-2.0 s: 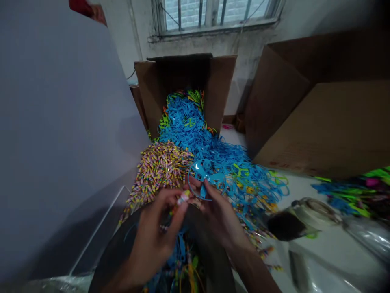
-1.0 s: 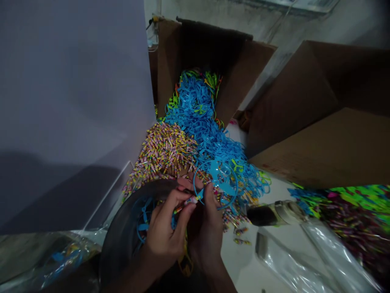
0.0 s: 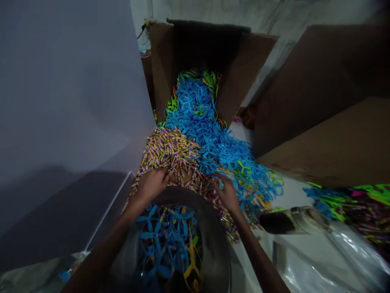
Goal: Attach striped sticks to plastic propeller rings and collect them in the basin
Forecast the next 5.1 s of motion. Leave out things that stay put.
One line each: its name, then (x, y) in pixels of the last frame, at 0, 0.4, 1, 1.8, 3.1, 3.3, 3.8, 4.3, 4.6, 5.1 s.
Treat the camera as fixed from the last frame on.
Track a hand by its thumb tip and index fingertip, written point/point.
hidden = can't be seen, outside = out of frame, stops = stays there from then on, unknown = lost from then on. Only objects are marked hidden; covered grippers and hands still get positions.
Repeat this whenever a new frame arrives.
blue propeller ring: hidden hidden (209, 180) (209, 236) hidden hidden hidden hidden hidden hidden
striped stick: hidden hidden (186, 180) (178, 216) hidden hidden hidden hidden hidden hidden
blue propeller ring: hidden hidden hidden hidden hidden (225, 169) (230, 173) (212, 191) (211, 200) (212, 208)
striped stick: hidden hidden hidden hidden hidden (180, 164) (177, 171) (186, 180) (182, 191) (183, 198)
right hand: (212, 179)/(212, 175) (208, 169)/(209, 171) (214, 173)/(211, 172) (198, 226)/(200, 233) (214, 168)/(216, 168) (224, 160)/(223, 162) (234, 159)/(233, 161) (206, 189)/(207, 185) (204, 195)/(205, 194) (202, 203)/(201, 203)

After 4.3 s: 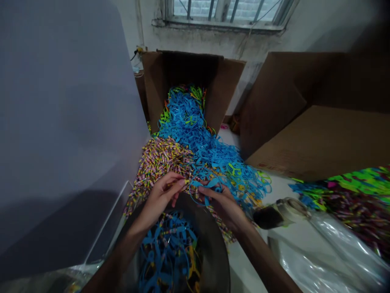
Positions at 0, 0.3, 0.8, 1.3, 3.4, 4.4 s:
blue propeller ring: (205, 189) (205, 197) (206, 204) (202, 209) hidden hidden
striped stick: (182, 181) (178, 191) (180, 198) (176, 202) hidden hidden
blue propeller ring: hidden hidden hidden hidden (224, 180) (200, 188)
left hand: (186, 182)/(185, 182) (187, 189)/(184, 194) (187, 194)/(180, 201) (186, 200)/(179, 207) (178, 178)/(175, 173) (187, 207)/(187, 204)
right hand: (199, 188)/(201, 185) (198, 193)/(199, 193) (197, 199)/(196, 200) (195, 206)/(193, 208) (219, 178)/(216, 177) (201, 187)/(203, 182)

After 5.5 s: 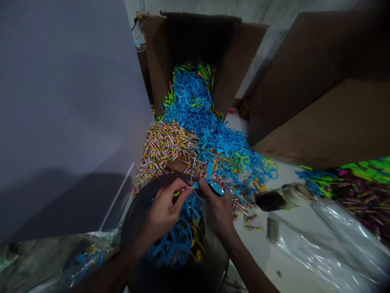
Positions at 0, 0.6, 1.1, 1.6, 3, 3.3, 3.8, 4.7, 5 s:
blue propeller ring: (207, 181) (194, 205) hidden hidden hidden hidden hidden hidden hidden
striped stick: (183, 190) (171, 198) hidden hidden hidden hidden hidden hidden hidden
blue propeller ring: hidden hidden hidden (225, 164) (207, 178) (205, 180) hidden hidden hidden
striped stick: hidden hidden hidden (185, 154) (183, 182) (182, 183) hidden hidden hidden
blue propeller ring: hidden hidden hidden hidden hidden hidden hidden (223, 168) (200, 179)
striped stick: hidden hidden hidden hidden (172, 185) (173, 185) (155, 189) (172, 184) (175, 180)
left hand: (190, 189)/(190, 195) (177, 192)/(175, 196) (197, 169)/(195, 163) (194, 150)/(192, 159) (188, 182)/(189, 185) (188, 184)/(187, 189) (168, 186)/(169, 189) (182, 183)/(179, 186) (181, 176)/(179, 179)
right hand: (199, 181)/(199, 181) (233, 169)/(214, 167) (219, 163)/(220, 162) (233, 157)/(227, 156) (200, 177)/(200, 173) (196, 180)/(196, 176) (228, 165)/(223, 163) (222, 164)/(223, 165) (195, 181)/(196, 178)

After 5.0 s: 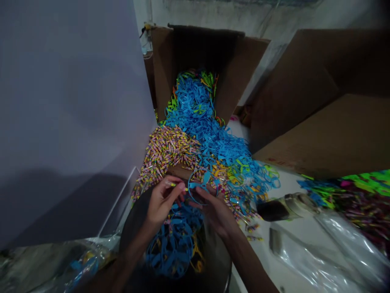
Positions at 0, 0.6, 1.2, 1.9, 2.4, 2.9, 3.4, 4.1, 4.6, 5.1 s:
blue propeller ring: (203, 186) (205, 191) (204, 194) (202, 200) (201, 203) (198, 206) hidden hidden hidden hidden
striped stick: (178, 186) (176, 191) (176, 197) (173, 201) (174, 203) (175, 207) hidden hidden hidden hidden
left hand: (184, 183)/(182, 185) (185, 190)/(181, 192) (184, 195)/(180, 198) (180, 198)/(179, 203) (181, 201)/(178, 204) (182, 207)/(179, 210) (174, 173)/(173, 174) (182, 162)/(180, 157) unknown
right hand: (197, 188)/(198, 185) (196, 189)/(196, 190) (196, 193)/(195, 192) (193, 198)/(193, 197) (191, 201)/(190, 199) (188, 206)/(189, 201) (222, 169)/(219, 167) (210, 161)/(213, 159) (212, 160)/(210, 161) (210, 160)/(208, 162)

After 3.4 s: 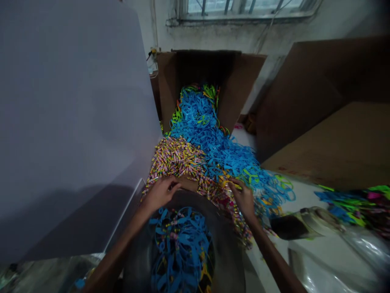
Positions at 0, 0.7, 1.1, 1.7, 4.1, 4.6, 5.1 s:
blue propeller ring: hidden (215, 174) (215, 173) (212, 172) (221, 189) (180, 211) hidden
striped stick: hidden hidden hidden (188, 166) (199, 196) hidden hidden
yellow propeller ring: hidden hidden hidden hidden hidden (225, 180) (233, 180)
left hand: (180, 185)/(179, 186) (188, 173)/(186, 167) unknown
right hand: (229, 180)/(225, 178) (216, 172)/(220, 170) (218, 171)/(216, 172) (215, 172)/(214, 173) (217, 188)/(211, 191) (217, 182)/(220, 176) (247, 174)/(229, 173)

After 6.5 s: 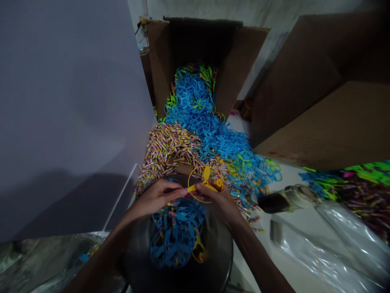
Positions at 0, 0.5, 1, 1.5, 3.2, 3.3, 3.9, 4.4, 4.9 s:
yellow propeller ring: (204, 184) (196, 190) (199, 201) stops
striped stick: (182, 191) (177, 202) (180, 200) (180, 200) hidden hidden hidden hidden hidden
blue propeller ring: hidden hidden hidden (215, 174) (209, 177) (209, 178) (198, 175) hidden hidden
striped stick: hidden hidden hidden (179, 184) (190, 193) (190, 193) hidden hidden hidden
green propeller ring: hidden hidden hidden hidden hidden hidden hidden (234, 169) (221, 174)
left hand: (187, 190)/(186, 203) (174, 198)/(173, 193) unknown
right hand: (197, 183)/(197, 184) (213, 175)/(207, 174) (234, 171)/(238, 174) (217, 171)/(219, 170) (203, 177)/(187, 173) (202, 178)/(188, 173) (210, 176)/(196, 171) (228, 173)/(231, 170) (220, 169)/(211, 168)

